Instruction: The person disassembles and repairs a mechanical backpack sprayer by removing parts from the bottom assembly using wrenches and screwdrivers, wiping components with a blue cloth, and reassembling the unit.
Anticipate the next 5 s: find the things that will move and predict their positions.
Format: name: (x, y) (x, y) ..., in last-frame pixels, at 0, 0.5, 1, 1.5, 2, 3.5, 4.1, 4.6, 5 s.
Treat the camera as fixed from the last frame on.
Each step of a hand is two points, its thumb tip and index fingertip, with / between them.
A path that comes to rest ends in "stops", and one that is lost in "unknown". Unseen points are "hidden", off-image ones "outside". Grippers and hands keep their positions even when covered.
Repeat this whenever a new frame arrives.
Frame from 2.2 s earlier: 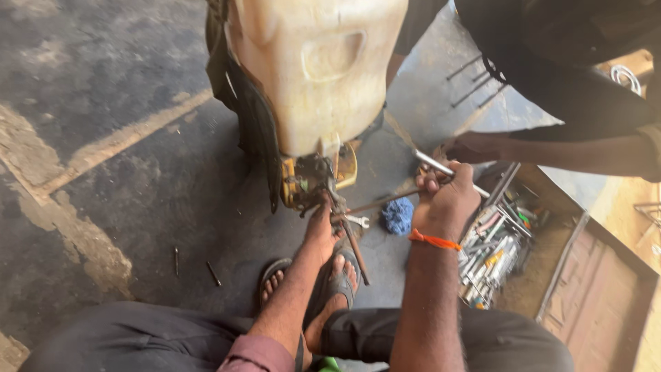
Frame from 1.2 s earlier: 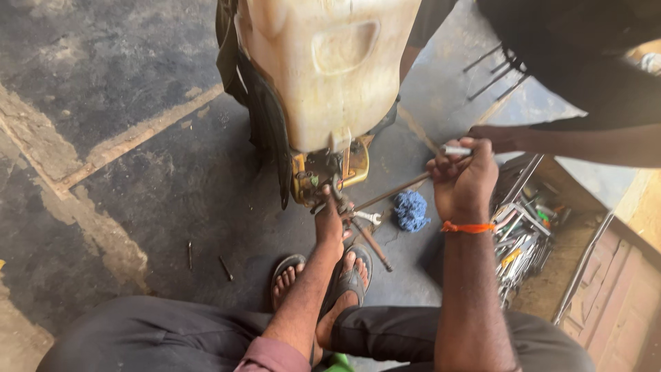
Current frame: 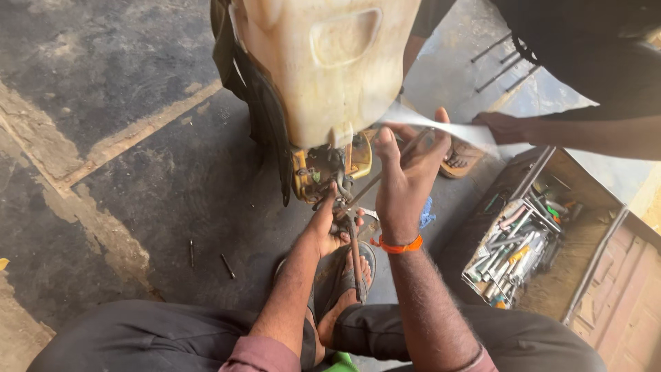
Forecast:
T-handle socket wrench: (403, 153) (436, 190) (433, 186) (417, 171) (427, 158) (444, 168) (403, 164) (418, 187) (400, 193)
left hand: (329, 183)/(352, 204) (329, 180)/(355, 207) (328, 181)/(356, 208) (333, 181)/(355, 204) (330, 176)/(352, 204) (332, 185)/(356, 206) (336, 190)/(356, 208) (339, 196)/(354, 210) (338, 196)/(355, 209)
right hand: (391, 135)/(424, 110) (541, 130)/(479, 165) (500, 140)/(479, 151) (451, 146)/(441, 139) (459, 114)/(427, 100) (436, 128)/(488, 123) (468, 135)/(459, 116) (492, 118)/(454, 126) (472, 122)/(430, 131)

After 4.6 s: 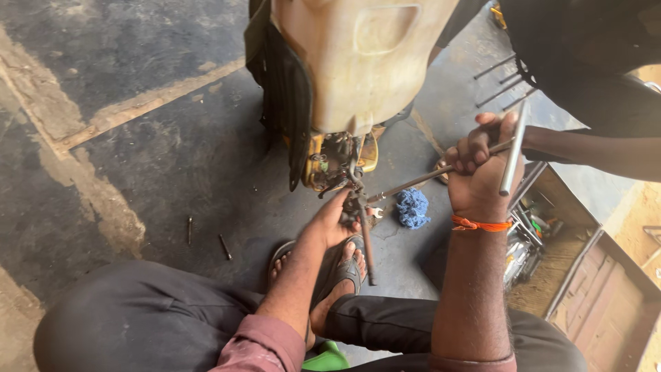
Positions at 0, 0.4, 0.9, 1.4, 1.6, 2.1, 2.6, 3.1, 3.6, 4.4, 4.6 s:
T-handle socket wrench: (454, 166) (441, 167) (434, 140) (426, 158) (422, 148) (446, 162) (404, 221) (412, 249) stops
rusty pipe with valve fitting: (366, 232) (365, 230) (367, 225) (365, 229) (346, 229) (342, 221) (351, 215) (352, 218) (344, 224) (341, 190) (341, 190)
metal pump valve housing: (351, 210) (349, 208) (350, 208) (349, 210) (346, 209) (343, 201) (336, 207) (336, 210) (336, 212) (336, 221) (322, 216)
left hand: (350, 185)/(363, 200) (349, 185)/(364, 199) (349, 183)/(363, 198) (348, 182)/(363, 197) (345, 183)/(358, 195) (339, 183)/(354, 196) (335, 186)/(345, 195) (332, 191)/(341, 203) (332, 192)/(340, 200) (341, 212)/(333, 204) (330, 188)/(340, 192)
right hand: (518, 116)/(481, 120) (503, 116)/(461, 121) (457, 129)/(494, 108) (454, 119)/(429, 111) (453, 129)/(418, 117) (501, 131)/(449, 136) (407, 217)/(404, 225) (364, 208)/(371, 197) (358, 203)/(364, 200) (347, 206)/(332, 214) (326, 224)/(326, 225)

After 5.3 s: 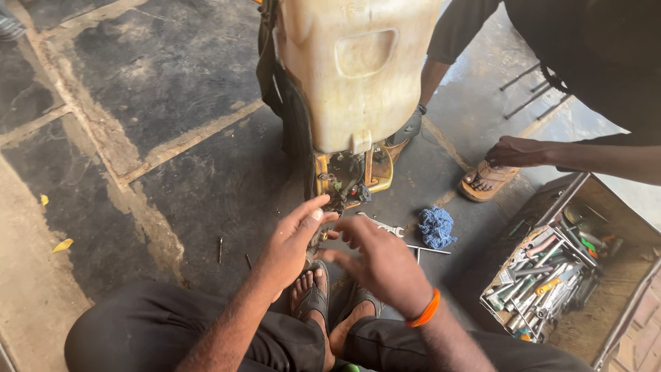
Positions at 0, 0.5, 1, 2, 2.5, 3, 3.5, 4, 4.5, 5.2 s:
metal pump valve housing: (313, 243) (318, 242) (314, 241) (290, 239) (304, 243) (304, 238) (297, 243) (288, 243) (281, 241) (263, 251)
small round brass valve insert: hidden hidden hidden (345, 232) (344, 238) (333, 239) (335, 248) (337, 256) (338, 262) (338, 262)
left hand: (316, 213)/(328, 199) (317, 215)/(331, 212) (310, 221)/(326, 229) (284, 203)/(321, 203) (333, 249)/(344, 225) (325, 235)/(329, 211) (269, 259)/(280, 179) (259, 196)/(292, 191) (274, 216)/(288, 209) (255, 227)/(271, 216)
right hand: (327, 256)/(338, 227) (312, 253)/(328, 237) (308, 251)/(324, 242) (360, 236)/(332, 241) (353, 242)/(330, 236) (340, 238)/(324, 238) (341, 252)/(335, 250) (342, 262)/(344, 257) (393, 240)/(402, 235) (538, 335)/(535, 328)

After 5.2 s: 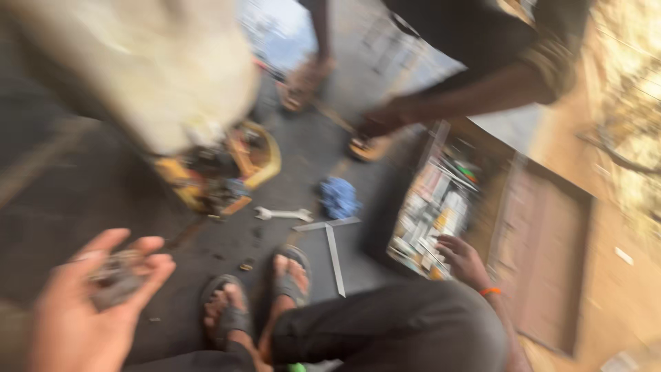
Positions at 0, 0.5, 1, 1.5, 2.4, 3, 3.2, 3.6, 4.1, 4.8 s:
metal pump valve housing: (116, 279) (11, 286) outside (136, 249) (184, 262) (200, 251) (189, 253) (172, 254) (170, 253) (212, 253)
small key driver with green T-grip: hidden hidden (442, 139) (319, 229) (185, 256) (176, 259) (172, 260) (166, 262) (189, 248) hidden
left hand: (90, 259)/(119, 237) outside/(23, 235) outside (120, 219)/(162, 216) (176, 234)/(204, 235) (185, 234)/(206, 242) (179, 231)/(200, 241) (151, 223)/(179, 234) (156, 230)/(176, 228) (227, 255)/(211, 250)
right hand: (442, 250)/(441, 244) (430, 231)/(435, 228) (450, 170)/(440, 166) (299, 213)/(289, 210) (212, 264)/(201, 252) (212, 269)/(197, 256) (199, 268)/(194, 250) (176, 265)/(191, 252) (205, 256)/(213, 250) (243, 254)/(243, 266)

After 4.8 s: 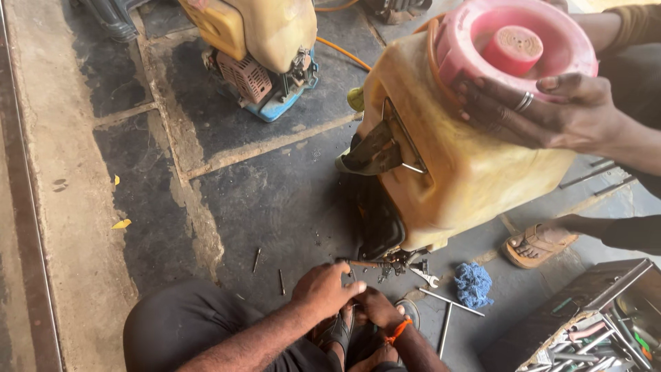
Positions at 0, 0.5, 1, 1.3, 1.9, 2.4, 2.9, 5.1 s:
metal pump valve housing: (348, 278) (345, 273) (337, 271) (340, 268) (346, 273) (356, 256) (361, 254) hidden
small key driver with green T-grip: hidden hidden (445, 299) (446, 310) (447, 334) stops
left hand: (361, 287)/(346, 274) (366, 273)/(351, 266) (341, 253)/(343, 253) (341, 249)/(344, 251) (354, 251)/(354, 244) (351, 237)/(360, 244) (348, 233)/(360, 248) unknown
right hand: (355, 289)/(350, 299) (373, 286)/(383, 286) (436, 302)/(445, 303) (391, 292)/(391, 279) (350, 292)/(358, 249) (361, 278)/(371, 238) (376, 264)/(375, 239) outside

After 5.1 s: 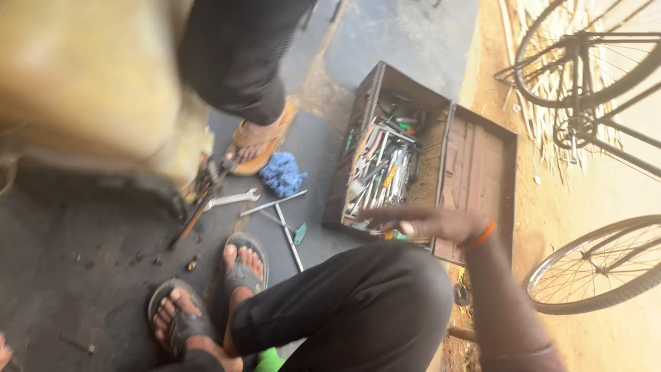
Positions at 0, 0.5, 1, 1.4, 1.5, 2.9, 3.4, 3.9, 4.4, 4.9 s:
green-handled screwdriver: hidden hidden hidden hidden hidden (49, 353) outside outside outside outside
right hand: (396, 233)/(362, 214) (346, 197)/(343, 191) (367, 161)/(367, 154) (381, 168)/(363, 156) (381, 174)/(364, 158) (32, 362)/(60, 368) outside outside outside outside

